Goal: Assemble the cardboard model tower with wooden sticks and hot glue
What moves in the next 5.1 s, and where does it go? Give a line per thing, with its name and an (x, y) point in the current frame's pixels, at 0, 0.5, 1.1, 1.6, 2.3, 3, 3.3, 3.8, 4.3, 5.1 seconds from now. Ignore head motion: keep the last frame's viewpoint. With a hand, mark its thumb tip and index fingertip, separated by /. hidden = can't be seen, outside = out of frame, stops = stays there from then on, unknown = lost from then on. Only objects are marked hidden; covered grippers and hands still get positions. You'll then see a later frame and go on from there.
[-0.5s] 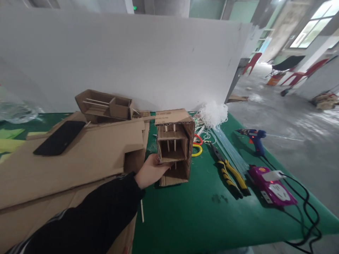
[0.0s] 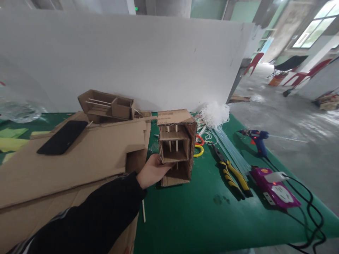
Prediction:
left hand: (178, 163)/(177, 157) (179, 162)/(178, 158) (179, 161)/(179, 151) (178, 162)/(179, 159) (174, 169)/(173, 168) (176, 167)/(174, 161) (173, 165)/(172, 164) (173, 164)/(169, 159) (172, 163)/(168, 159) (179, 170)/(180, 169)

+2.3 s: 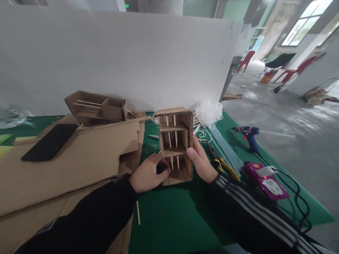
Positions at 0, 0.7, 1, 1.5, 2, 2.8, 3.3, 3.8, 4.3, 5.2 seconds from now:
left hand: (168, 170)/(168, 169) (170, 168)/(168, 162) (167, 165)/(166, 165) (167, 164)/(163, 160) (166, 163)/(161, 160) (173, 171)/(174, 169) (170, 169)/(171, 171) (170, 161)/(168, 165) (172, 159)/(172, 161) (170, 184)/(172, 181)

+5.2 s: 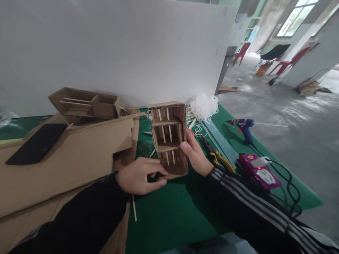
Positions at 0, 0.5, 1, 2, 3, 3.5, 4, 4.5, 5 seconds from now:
left hand: (165, 180)/(167, 177) (166, 181)/(163, 181) (166, 181)/(162, 180) (167, 183)/(169, 179) (166, 175)/(168, 177) (166, 172)/(164, 177) (165, 178)/(165, 178) (165, 174)/(163, 178) (165, 168)/(161, 174)

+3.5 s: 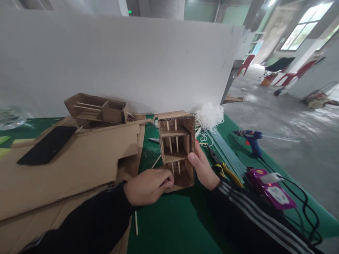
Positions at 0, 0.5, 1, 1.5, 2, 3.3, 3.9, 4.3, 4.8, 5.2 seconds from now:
left hand: (171, 182)/(169, 188) (171, 189)/(171, 189) (171, 184)/(168, 189) (171, 178)/(167, 184) (170, 175)/(168, 176) (162, 170)/(166, 171) (165, 168)/(165, 173) (171, 184)/(177, 180) (174, 190)/(175, 180) (174, 190)/(173, 180)

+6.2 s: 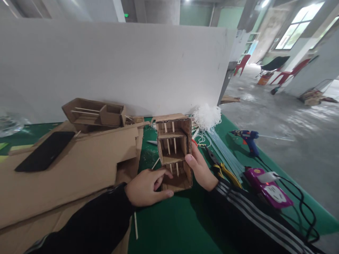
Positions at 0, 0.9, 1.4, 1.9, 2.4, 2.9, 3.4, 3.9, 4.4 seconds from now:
left hand: (174, 194)/(171, 181) (174, 194)/(174, 184) (173, 193)/(178, 179) (173, 192)/(176, 179) (174, 192)/(175, 185) (173, 192)/(177, 180) (174, 192)/(178, 186) (173, 193)/(179, 184) (174, 191)/(177, 187)

